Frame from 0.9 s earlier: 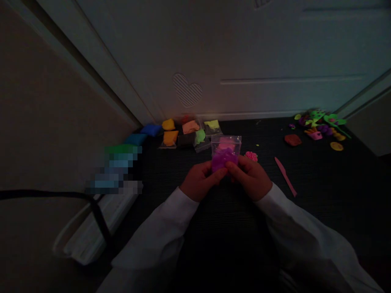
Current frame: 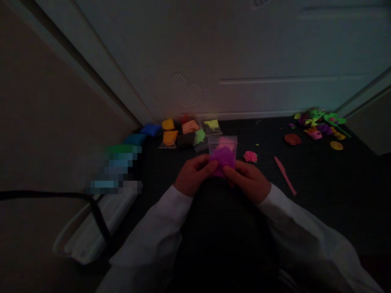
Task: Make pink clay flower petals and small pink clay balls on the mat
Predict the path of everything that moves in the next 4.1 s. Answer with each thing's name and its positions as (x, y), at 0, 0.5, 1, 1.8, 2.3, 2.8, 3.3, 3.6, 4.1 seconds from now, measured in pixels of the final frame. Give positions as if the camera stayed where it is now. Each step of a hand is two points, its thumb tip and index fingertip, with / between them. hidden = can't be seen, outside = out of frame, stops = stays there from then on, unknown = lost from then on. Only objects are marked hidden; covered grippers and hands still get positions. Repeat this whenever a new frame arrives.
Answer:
zip bag of purple clay: (222, 156) (227, 162) (225, 170) (224, 174) (223, 159) (227, 155) (226, 157) (225, 158) (221, 159)
left hand: (219, 165)/(220, 167) (222, 169)/(222, 172) (224, 168)/(226, 167) (221, 166)/(225, 166) (223, 167)/(220, 177) (214, 160)/(215, 177) (218, 163)/(213, 177) (223, 166)/(220, 173) (220, 162)/(218, 173)
right hand: (225, 169)/(223, 177) (226, 168)/(219, 166) (226, 168)/(219, 173) (226, 167)/(218, 166) (228, 164)/(226, 170) (230, 162)/(230, 170) (227, 166)/(226, 169) (225, 168)/(221, 167) (227, 165)/(226, 172)

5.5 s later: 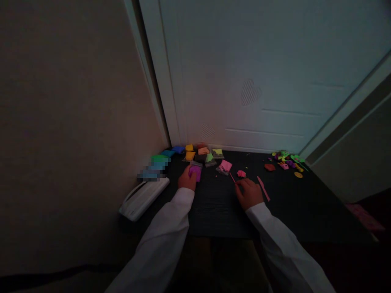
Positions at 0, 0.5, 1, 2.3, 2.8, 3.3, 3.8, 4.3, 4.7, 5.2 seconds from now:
left hand: (194, 172)/(191, 164) (192, 174)/(183, 165) (199, 175)/(187, 167) (200, 174)/(189, 163) (207, 177)/(205, 162) (211, 175)/(211, 162) (214, 177)/(219, 165) (215, 162)/(216, 156) (219, 169)/(221, 166) (214, 172)/(219, 166)
right hand: (238, 185)/(236, 184) (240, 189)/(242, 188) (240, 187)/(242, 187) (240, 187)/(242, 186) (237, 187)/(239, 183) (228, 181)/(227, 177) (224, 177)/(219, 172) (228, 163)/(227, 160) (252, 156)/(252, 154) (241, 160)/(240, 158)

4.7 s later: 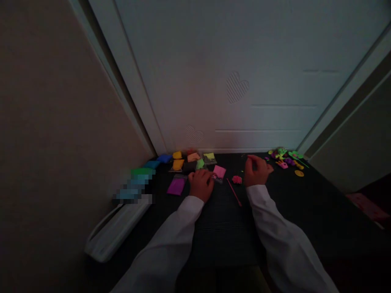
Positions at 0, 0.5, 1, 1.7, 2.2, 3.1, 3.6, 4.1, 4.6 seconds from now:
zip bag of pink clay: (219, 173) (219, 173) (219, 173) (219, 173) (215, 174) (214, 174) (211, 173) (214, 172) (209, 175)
left hand: (212, 179)/(214, 175) (207, 182)/(212, 174) (210, 181)/(214, 175) (207, 176)/(209, 175) (205, 174)/(206, 174) (208, 174)/(208, 173) (207, 174)/(208, 171) (206, 174)/(203, 165) (204, 174)/(204, 163)
right hand: (248, 160)/(247, 158) (236, 167)/(234, 164) (243, 163)/(243, 161) (243, 164)/(242, 161) (217, 181)/(218, 178) (218, 179)/(217, 180) (216, 180)/(214, 176) (224, 173)/(222, 171) (218, 175)/(217, 173)

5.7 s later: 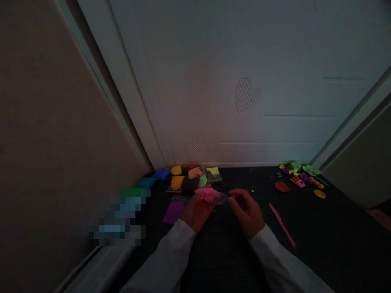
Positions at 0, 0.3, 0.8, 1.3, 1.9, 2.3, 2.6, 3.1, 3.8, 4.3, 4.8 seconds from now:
zip bag of pink clay: (210, 195) (201, 191) (209, 193) (216, 197) (217, 197) (218, 197) (219, 199) (218, 200) stops
left hand: (204, 193)/(207, 187) (195, 189)/(200, 185) (202, 190)/(207, 186) (214, 199)/(214, 196) (218, 202)/(218, 195) (220, 203)/(215, 187) (220, 202)/(218, 191) (218, 198)/(218, 193) (216, 196)/(216, 192) stops
right hand: (231, 200)/(231, 194) (237, 197)/(234, 193) (234, 205)/(228, 200) (235, 205)/(224, 202) (228, 207)/(224, 204) (226, 206)/(223, 202) (226, 204)/(225, 204) (227, 204)/(225, 205) (229, 204)/(222, 201) (227, 207)/(221, 200) (225, 209)/(222, 203)

